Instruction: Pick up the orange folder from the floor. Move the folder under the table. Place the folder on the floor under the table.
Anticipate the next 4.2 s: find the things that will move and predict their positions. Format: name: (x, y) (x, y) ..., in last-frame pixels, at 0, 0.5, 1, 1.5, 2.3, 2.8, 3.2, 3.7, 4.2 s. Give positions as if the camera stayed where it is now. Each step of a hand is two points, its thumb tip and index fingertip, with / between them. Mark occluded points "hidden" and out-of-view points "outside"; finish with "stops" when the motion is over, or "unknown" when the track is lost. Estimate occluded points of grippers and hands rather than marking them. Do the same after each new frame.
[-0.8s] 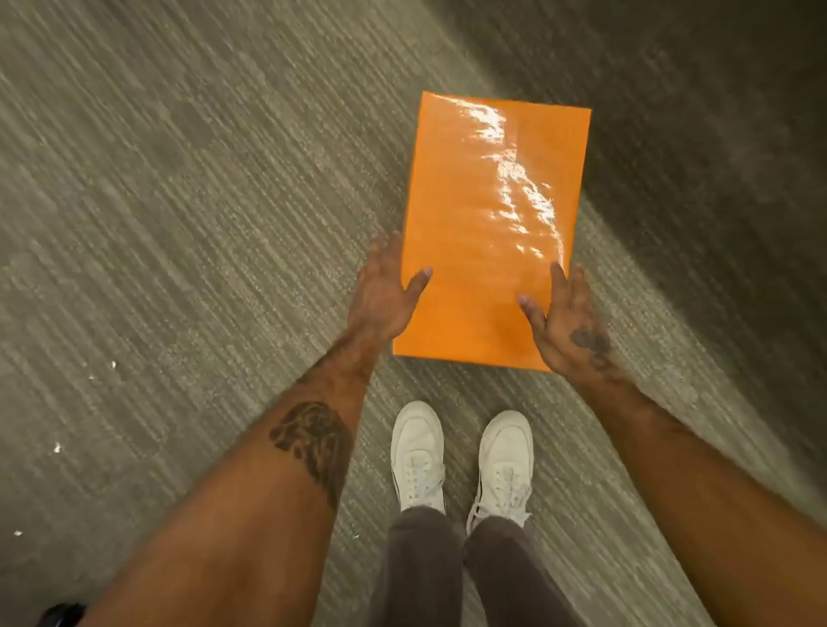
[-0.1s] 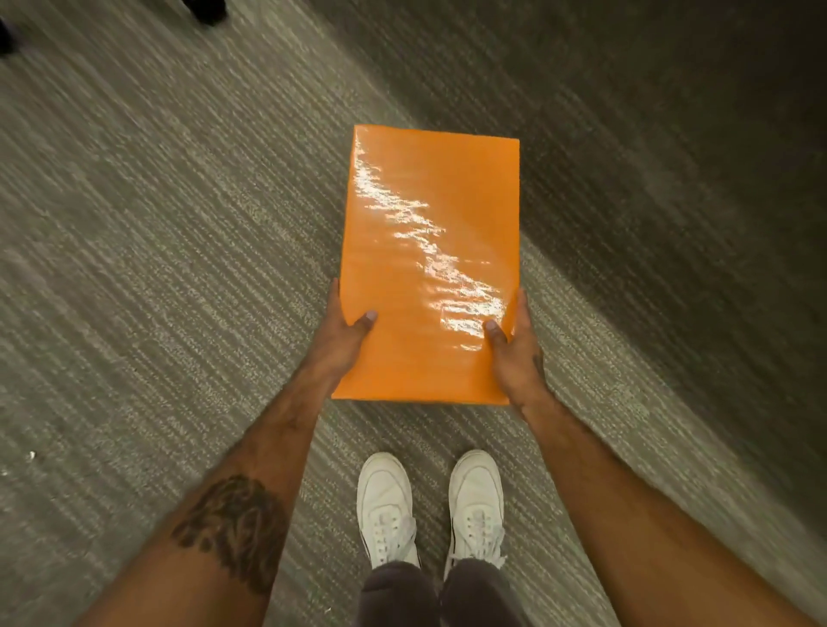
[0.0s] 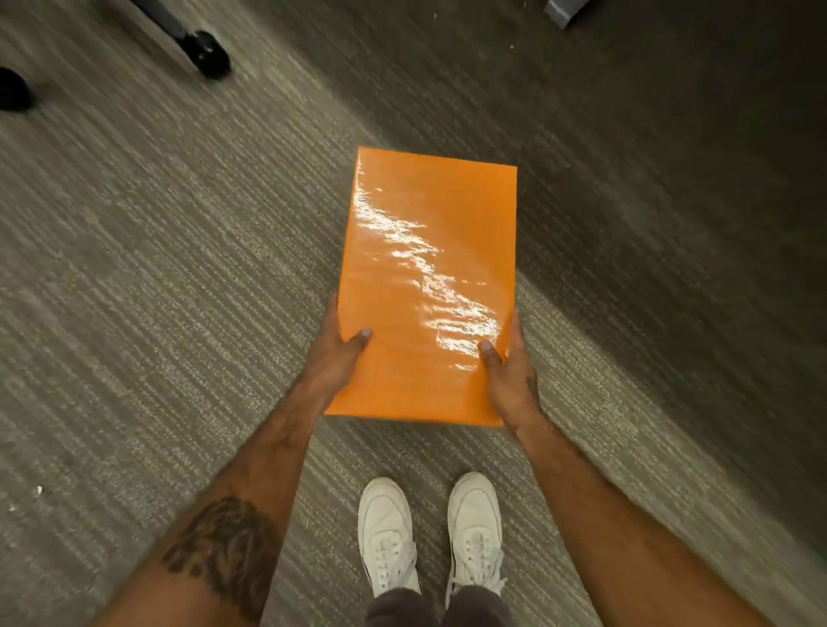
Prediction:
glossy orange box-like folder: (428, 282) (566, 135) outside (679, 2) (674, 5) outside outside outside outside
left hand: (371, 321)/(339, 289) (457, 166)/(414, 113) outside (589, 18)/outside (601, 17)/outside (588, 36)/(581, 27) outside outside (584, 17)/outside
right hand: (485, 339)/(519, 303) (614, 245)/(668, 233) (744, 108)/(781, 117) (678, 108)/(702, 110) (673, 86)/(697, 97) (651, 101)/(652, 113) (697, 46)/(695, 56) (695, 38)/(690, 56) (672, 51)/(712, 49)

